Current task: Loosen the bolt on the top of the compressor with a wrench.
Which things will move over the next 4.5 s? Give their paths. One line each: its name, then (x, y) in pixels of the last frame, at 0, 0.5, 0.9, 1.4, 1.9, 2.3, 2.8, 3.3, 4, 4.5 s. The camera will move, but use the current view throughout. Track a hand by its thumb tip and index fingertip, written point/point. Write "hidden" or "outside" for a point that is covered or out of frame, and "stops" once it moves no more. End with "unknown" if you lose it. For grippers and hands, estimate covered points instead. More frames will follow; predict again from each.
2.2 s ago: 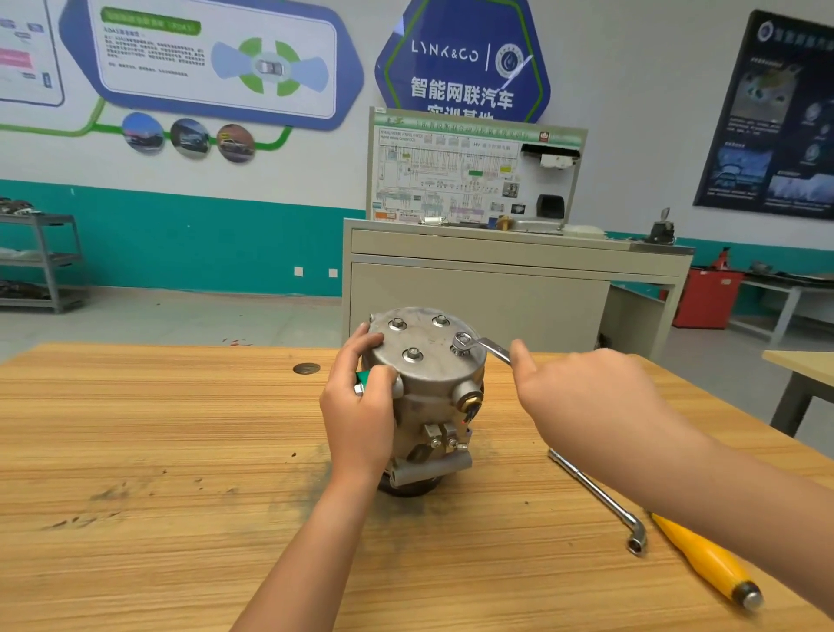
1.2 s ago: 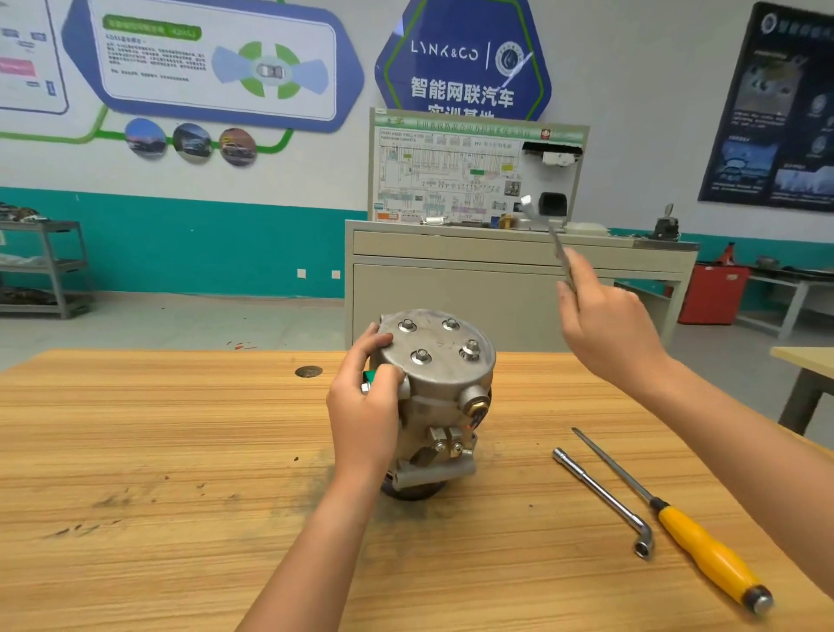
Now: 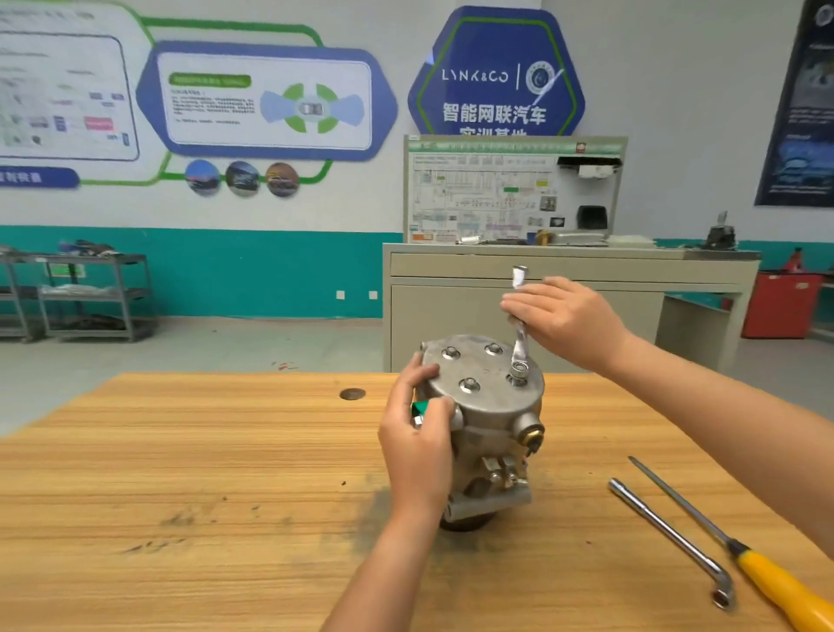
silver offset ring wrench: (520, 319) (579, 333) (633, 397) (622, 368) (599, 249) (635, 406) (630, 417) (533, 323) (487, 319) (437, 329)
left hand: (445, 402)/(450, 367) (438, 400)/(444, 364) (437, 402)/(443, 367) (451, 391)/(456, 358) (439, 396)/(447, 357) (435, 394)/(443, 359) (435, 392)/(448, 360) (430, 393)/(442, 359) (426, 391)/(443, 357) (426, 385)/(436, 352)
right hand: (517, 315)/(510, 306) (559, 335)/(521, 287) (615, 393)/(551, 329) (611, 368)/(610, 348) (574, 241)/(571, 220) (607, 396)/(570, 361) (620, 416)/(590, 352) (509, 306)/(507, 284) (482, 312)/(473, 302) (439, 320)/(415, 305)

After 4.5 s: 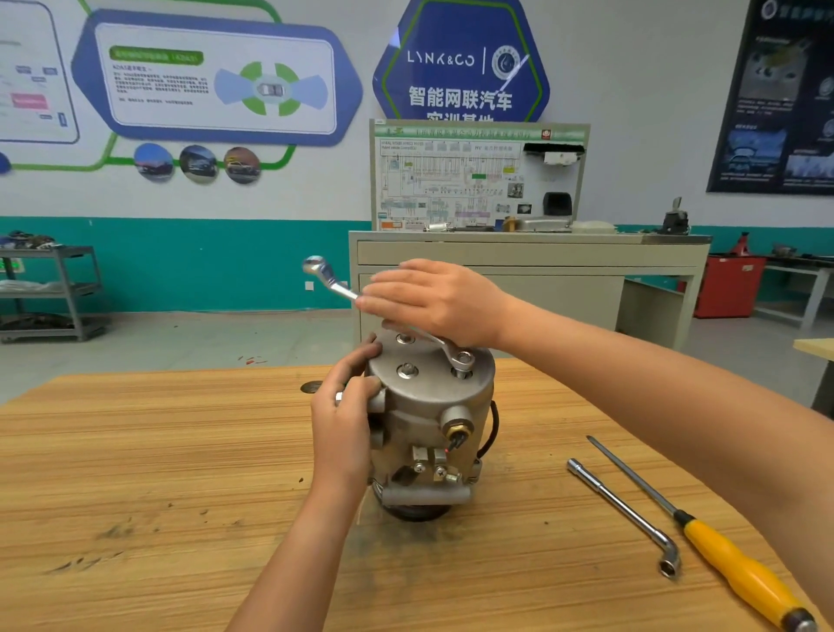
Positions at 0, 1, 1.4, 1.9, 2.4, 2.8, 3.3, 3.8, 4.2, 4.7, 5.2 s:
grey metal compressor: (425, 420) (436, 422) (430, 424) (412, 423) (412, 427) (411, 425) (417, 423) (414, 430) (406, 424) (418, 425) (416, 422)
silver offset ring wrench: (388, 317) (573, 389) (559, 347) (499, 260) (490, 374) (492, 379) (503, 392) (514, 407) (542, 379) (569, 384) (467, 317)
silver hex bolt: (461, 369) (473, 363) (470, 366) (446, 363) (319, 376) (222, 386) (225, 437) (227, 484) stops
silver hex bolt: (407, 370) (407, 370) (407, 370) (407, 370) (407, 370) (407, 370) (407, 370) (407, 370) (423, 380) (448, 380) (442, 372)
left hand: (376, 376)/(387, 341) (392, 388)/(398, 352) (384, 386)/(394, 348) (354, 386)/(372, 355) (440, 346)/(452, 338) (227, 392)/(233, 378) (289, 427)/(280, 386) (410, 431)/(392, 397) (368, 335)/(340, 307) (373, 355)/(372, 324) (346, 354)/(369, 335)
right hand: (390, 308)/(364, 292) (549, 373)/(501, 311) (553, 364)/(549, 347) (482, 252)/(484, 250) (447, 336)/(462, 364) (449, 337)/(459, 365) (476, 343)/(470, 378) (452, 380)/(435, 354) (470, 365)/(448, 334) (505, 380)/(489, 361) (483, 317)/(469, 285)

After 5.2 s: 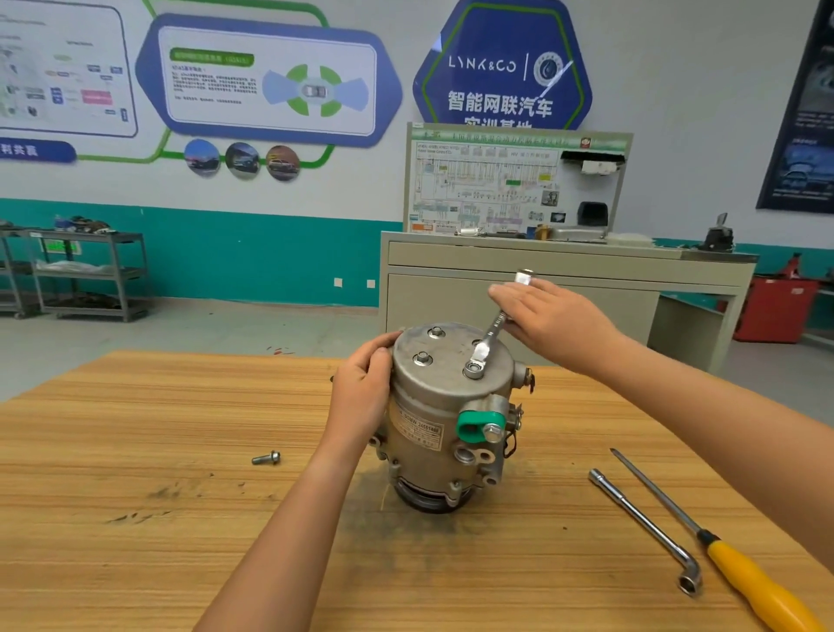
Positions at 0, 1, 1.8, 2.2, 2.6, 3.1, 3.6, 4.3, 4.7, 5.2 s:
silver offset ring wrench: (499, 321) (565, 392) (550, 240) (570, 399) (555, 391) (573, 391) (577, 394) (566, 256) (589, 384) (575, 392)
left hand: (381, 347)/(405, 331) (387, 371)/(393, 343) (361, 367)/(373, 343) (388, 372)/(393, 346) (384, 374)/(385, 346) (391, 362)/(397, 340) (379, 362)/(388, 337) (365, 368)/(374, 343) (369, 368)/(375, 341) (378, 371)/(380, 340)
right hand: (515, 322)/(503, 289) (593, 402)/(536, 334) (535, 254)/(530, 249) (562, 393)/(527, 336) (585, 401)/(525, 330) (561, 400)/(539, 346) (546, 392)/(552, 369) (550, 260)/(549, 272) (559, 375)/(530, 346) (557, 387)/(554, 381)

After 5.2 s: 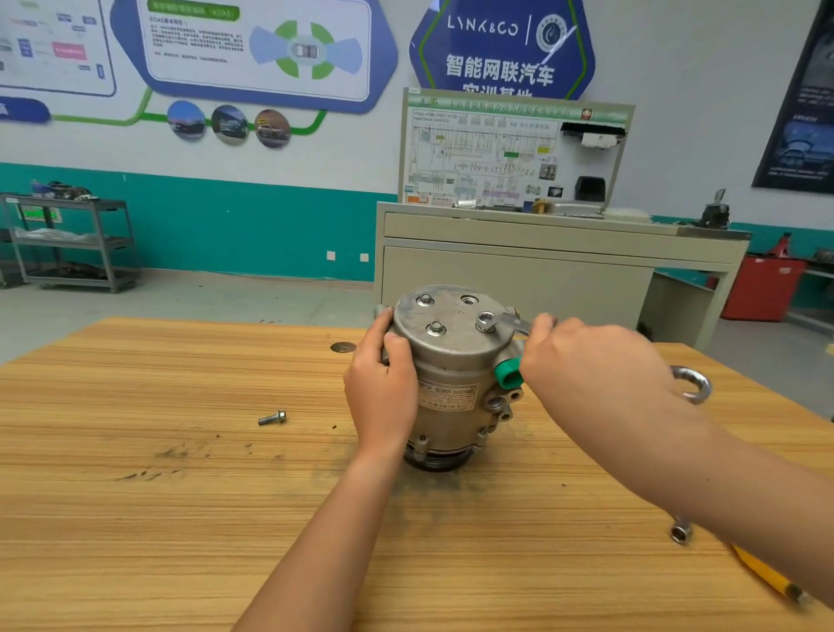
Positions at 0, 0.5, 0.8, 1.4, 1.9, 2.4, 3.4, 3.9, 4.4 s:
silver offset ring wrench: (586, 351) (596, 334) (477, 269) (607, 340) (601, 346) (598, 366) (598, 352) (589, 361) (517, 287)
left hand: (387, 333)/(387, 303) (384, 331)/(386, 304) (389, 323)/(395, 298) (399, 335)/(396, 305) (394, 337)/(391, 307) (393, 332)/(393, 303) (395, 330)/(395, 308) (410, 342)/(406, 314) (404, 326)/(412, 303)
right hand: (569, 346)/(565, 341) (592, 361)/(583, 337) (472, 261)/(460, 227) (577, 332)/(540, 283) (601, 338)/(536, 285) (607, 378)/(548, 311) (579, 343)/(555, 321) (572, 351)/(538, 292) (550, 299)/(539, 272)

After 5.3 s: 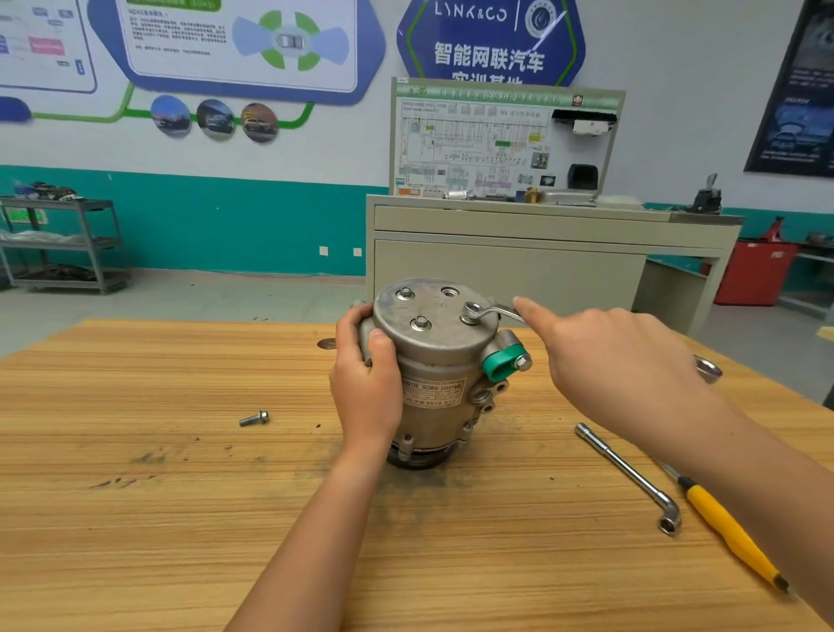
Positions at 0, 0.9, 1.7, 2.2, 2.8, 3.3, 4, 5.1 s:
grey metal compressor: (429, 374) (430, 377) (430, 376) (412, 372) (429, 374) stops
silver offset ring wrench: (584, 337) (547, 343) (522, 277) (567, 186) (558, 347) (552, 358) (473, 260) (568, 342)
silver hex bolt: (469, 315) (470, 313) (474, 320) (446, 314) (471, 314) stops
left hand: (374, 329)/(376, 304) (384, 340)/(375, 313) (369, 316)/(383, 299) (345, 322)/(358, 305) (374, 325)/(379, 302) (380, 327)/(381, 302) (370, 325)/(382, 299) (369, 327)/(377, 299)
right hand: (567, 325)/(511, 268) (526, 321)/(509, 261) (538, 290)/(530, 256) (552, 183)/(542, 185) (584, 365)/(535, 289) (574, 366)/(528, 292) (486, 266)/(477, 248) (545, 330)/(498, 265)

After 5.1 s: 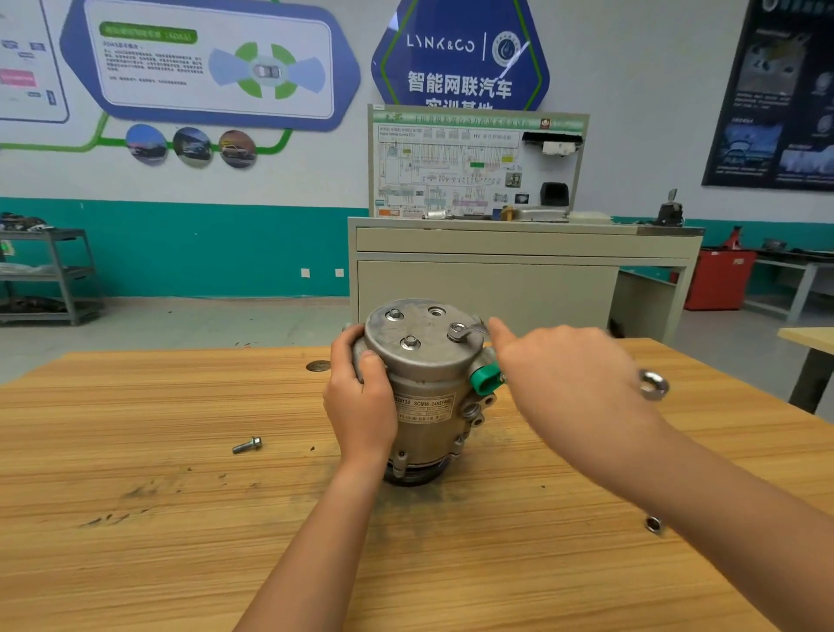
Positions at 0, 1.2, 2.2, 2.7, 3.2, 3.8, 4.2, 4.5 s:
silver offset ring wrench: (550, 354) (553, 355) (526, 349) (551, 357) (564, 357) (479, 248) (557, 353) (558, 359)
silver hex bolt: (457, 334) (454, 333) (440, 328) (467, 330) (473, 330) (454, 334) stops
left hand: (362, 348)/(368, 321) (363, 353)/(367, 327) (358, 364)/(353, 336) (389, 355)/(376, 323) (396, 354)/(382, 321) (348, 344)/(359, 322) (366, 340)/(372, 320) (362, 349)/(367, 321)
right hand: (528, 344)/(482, 285) (531, 344)/(492, 302) (506, 335)/(464, 280) (535, 345)/(494, 281) (539, 351)/(512, 300) (469, 245)/(475, 250) (534, 352)/(504, 303) (524, 345)/(492, 310)

